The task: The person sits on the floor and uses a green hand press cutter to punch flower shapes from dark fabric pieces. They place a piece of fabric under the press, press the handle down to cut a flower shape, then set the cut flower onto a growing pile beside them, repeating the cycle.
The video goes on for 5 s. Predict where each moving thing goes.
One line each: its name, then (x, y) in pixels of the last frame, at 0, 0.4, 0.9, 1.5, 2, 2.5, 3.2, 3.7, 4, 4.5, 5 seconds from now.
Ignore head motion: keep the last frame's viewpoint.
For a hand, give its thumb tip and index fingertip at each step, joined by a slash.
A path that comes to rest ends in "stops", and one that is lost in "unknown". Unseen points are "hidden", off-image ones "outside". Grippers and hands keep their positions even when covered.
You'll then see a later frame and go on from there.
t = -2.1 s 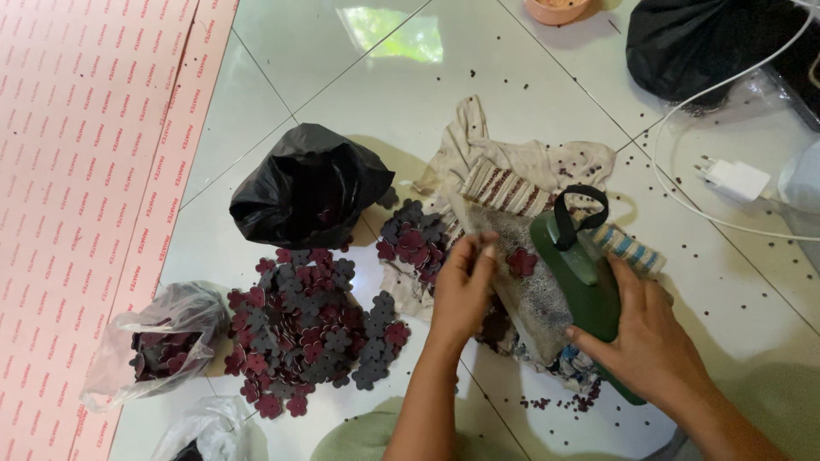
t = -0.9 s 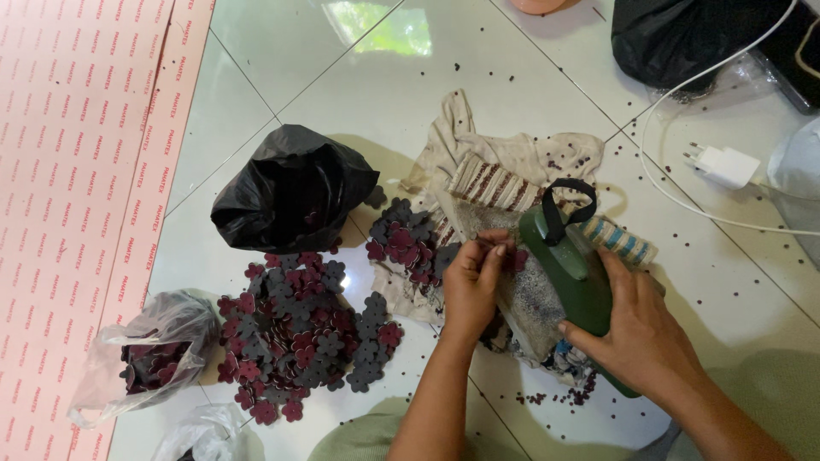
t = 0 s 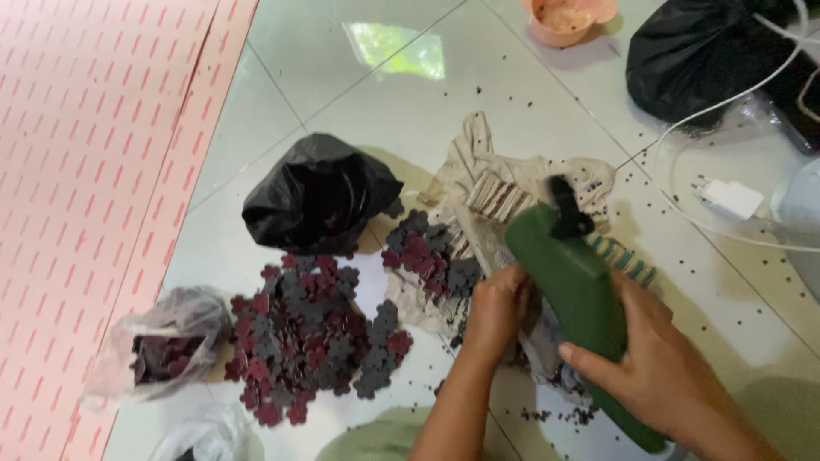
green plastic shoe last with black strap: (580, 307) (741, 308) (612, 301) (611, 319) (624, 320) (616, 310) (609, 310) stops
thin metal hole punch: hidden hidden hidden hidden (498, 250) (404, 276) (461, 252) (464, 246) (479, 244) (488, 247) (502, 252)
left hand: (525, 283)/(529, 274) (534, 275)/(535, 264) (531, 274)/(533, 259) (526, 268)/(529, 259) (502, 261)/(497, 254) (420, 292)/(406, 279) (476, 260)/(472, 257) (484, 240)/(484, 233) (492, 247)/(492, 232) (498, 252)/(501, 238) (510, 261)/(515, 250)
right hand: (569, 350)/(609, 270) (618, 382)/(670, 294) (604, 373)/(653, 276) (593, 365)/(638, 289) (614, 357)/(673, 298) (601, 347)/(664, 290) (595, 348)/(655, 290) stops

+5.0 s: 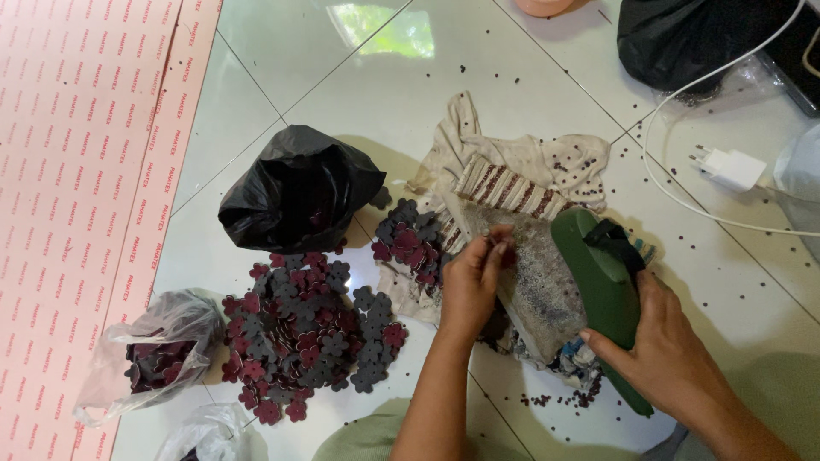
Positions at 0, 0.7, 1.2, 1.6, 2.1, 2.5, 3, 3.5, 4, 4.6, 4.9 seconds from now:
green plastic shoe last with black strap: (605, 296) (570, 274) (743, 316) (567, 287) (543, 272) (588, 305) (599, 290) (586, 283) stops
thin metal hole punch: (492, 239) hidden hidden hidden hidden hidden (501, 244) (468, 252) (438, 259) (477, 246) (456, 226)
left hand: (501, 247)/(506, 236) (511, 256)/(512, 245) (514, 252)/(517, 237) (513, 263)/(512, 258) (511, 259)/(514, 243) (505, 248)/(508, 236) (505, 256)/(494, 235) (404, 290)/(397, 282) (447, 277)/(435, 270) (494, 251)/(485, 249) (468, 227)/(470, 212)
right hand: (589, 337)/(651, 271) (560, 345)/(601, 253) (626, 371)/(664, 273) (568, 338)/(606, 255) (545, 333)/(573, 245) (577, 347)/(623, 262) (586, 329)/(636, 257) (574, 325)/(621, 249) (574, 325)/(620, 250) (572, 326)/(615, 247) (571, 325)/(612, 248)

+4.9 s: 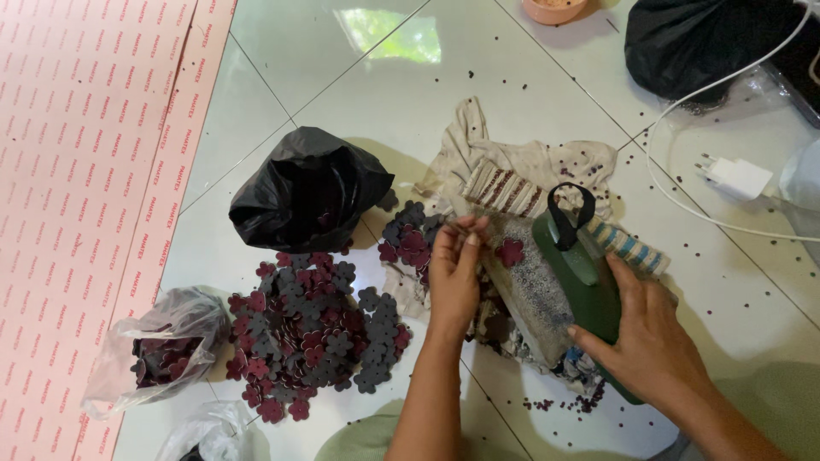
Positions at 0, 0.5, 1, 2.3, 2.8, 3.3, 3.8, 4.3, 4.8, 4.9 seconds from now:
green plastic shoe last with black strap: (586, 292) (586, 292) (592, 290) (568, 283) (547, 269) (580, 309) (601, 289) stops
thin metal hole punch: (461, 230) (482, 235) hidden hidden hidden hidden (507, 244) (379, 267) (451, 260) (453, 261)
left hand: (473, 232)/(475, 217) (491, 239)/(493, 224) (508, 252)/(510, 243) (516, 262)/(513, 255) (516, 259)/(517, 249) (508, 247)/(511, 242) (509, 253)/(500, 232) (397, 276)/(384, 269) (460, 282)/(448, 261) (460, 277)/(448, 262)
right hand: (574, 332)/(618, 256) (574, 335)/(616, 257) (581, 334)/(626, 260) (563, 315)/(605, 243) (555, 321)/(586, 248) (576, 350)/(615, 276) (588, 321)/(639, 258) (583, 317)/(633, 250) stops

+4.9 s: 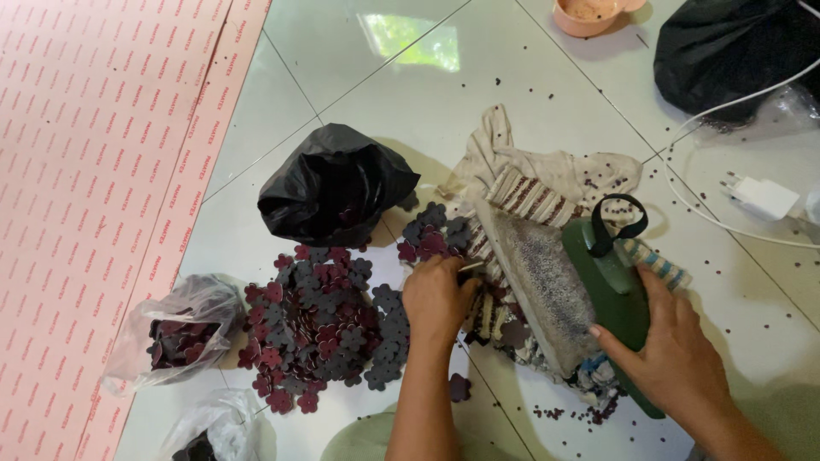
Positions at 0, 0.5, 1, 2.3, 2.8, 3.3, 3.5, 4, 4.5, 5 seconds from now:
green plastic shoe last with black strap: (614, 301) (610, 303) (610, 302) (608, 304) (644, 303) (587, 303) (615, 299) (597, 301) (578, 291) (596, 309)
thin metal hole punch: (470, 266) (506, 260) (480, 236) (512, 249) hidden hidden hidden hidden hidden hidden
left hand: (476, 283)/(465, 267) (529, 261)/(526, 258) (493, 237)/(498, 226) (523, 249)/(526, 235) (542, 259)/(547, 227) (542, 277)/(545, 261) (539, 264)/(543, 242) (541, 267)/(538, 264) (544, 262)/(542, 246) (517, 240)/(525, 227)
right hand: (597, 332)/(650, 267) (594, 333)/(647, 269) (593, 334)/(647, 269) (591, 337)/(646, 270) (611, 360)/(681, 273) (574, 356)/(623, 262) (601, 366)/(663, 261) (591, 353)/(641, 271) (586, 346)/(627, 268) (594, 362)/(636, 284)

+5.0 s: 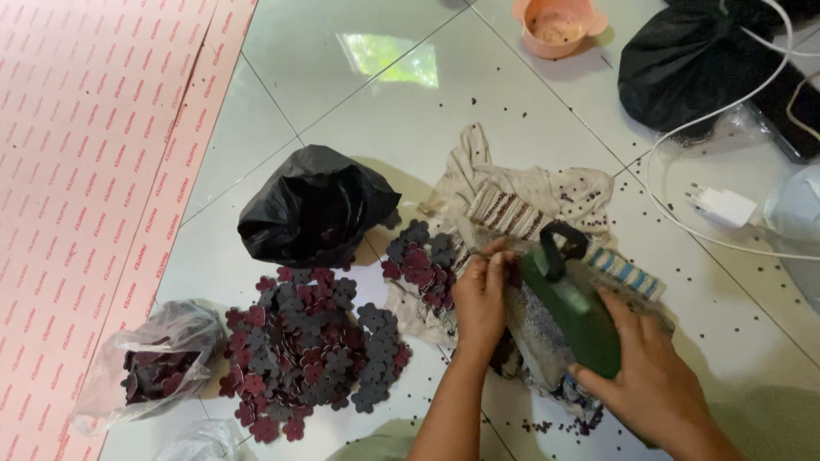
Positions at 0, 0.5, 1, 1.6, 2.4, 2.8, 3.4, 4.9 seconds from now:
green plastic shoe last with black strap: (577, 320) (594, 306) (594, 306) (590, 304) (588, 304) (587, 307) (586, 307) (570, 315)
thin metal hole punch: hidden (507, 265) (408, 281) (466, 287) (463, 266) (465, 252) (474, 258) hidden
left hand: (497, 255)/(504, 242) (510, 267)/(505, 257) (428, 297)/(412, 295) (474, 312)/(456, 303) (483, 274)/(468, 279) (474, 259)/(472, 246) (486, 262)/(487, 255) (502, 277)/(505, 255)
right hand: (577, 373)/(613, 294) (579, 348)/(627, 275) (579, 346)/(627, 272) (576, 347)/(623, 273) (575, 350)/(623, 276) (574, 351)/(622, 277) (573, 352)/(622, 279) (564, 368)/(611, 285)

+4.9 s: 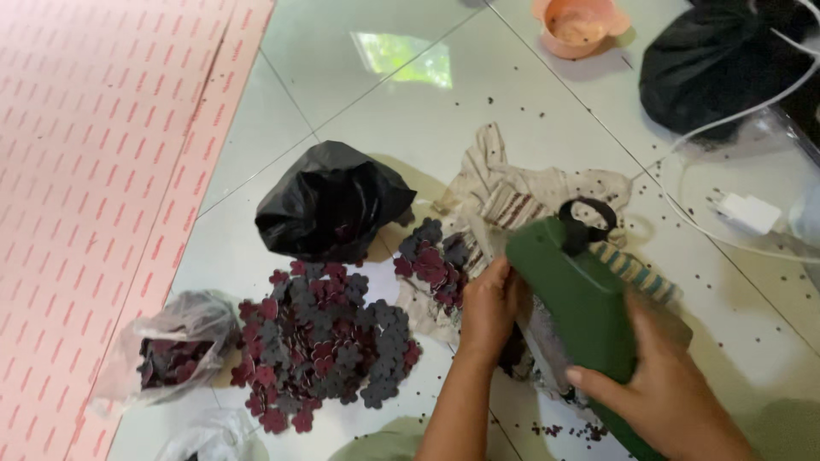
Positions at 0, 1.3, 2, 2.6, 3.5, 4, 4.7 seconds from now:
thin metal hole punch: hidden hidden (493, 254) (447, 290) (523, 285) (496, 252) (504, 258)
maroon flower cutout: hidden hidden (516, 268) (442, 231) stops
left hand: (516, 277)/(520, 255) (518, 267)/(516, 260) (502, 270)/(492, 255) (459, 308)/(447, 296) (513, 287)/(514, 278) (505, 258)/(505, 244) (509, 262)/(512, 249)
right hand: (579, 371)/(629, 288) (570, 346)/(627, 274) (585, 355)/(641, 289) (582, 350)/(635, 281) (578, 354)/(629, 288) stops

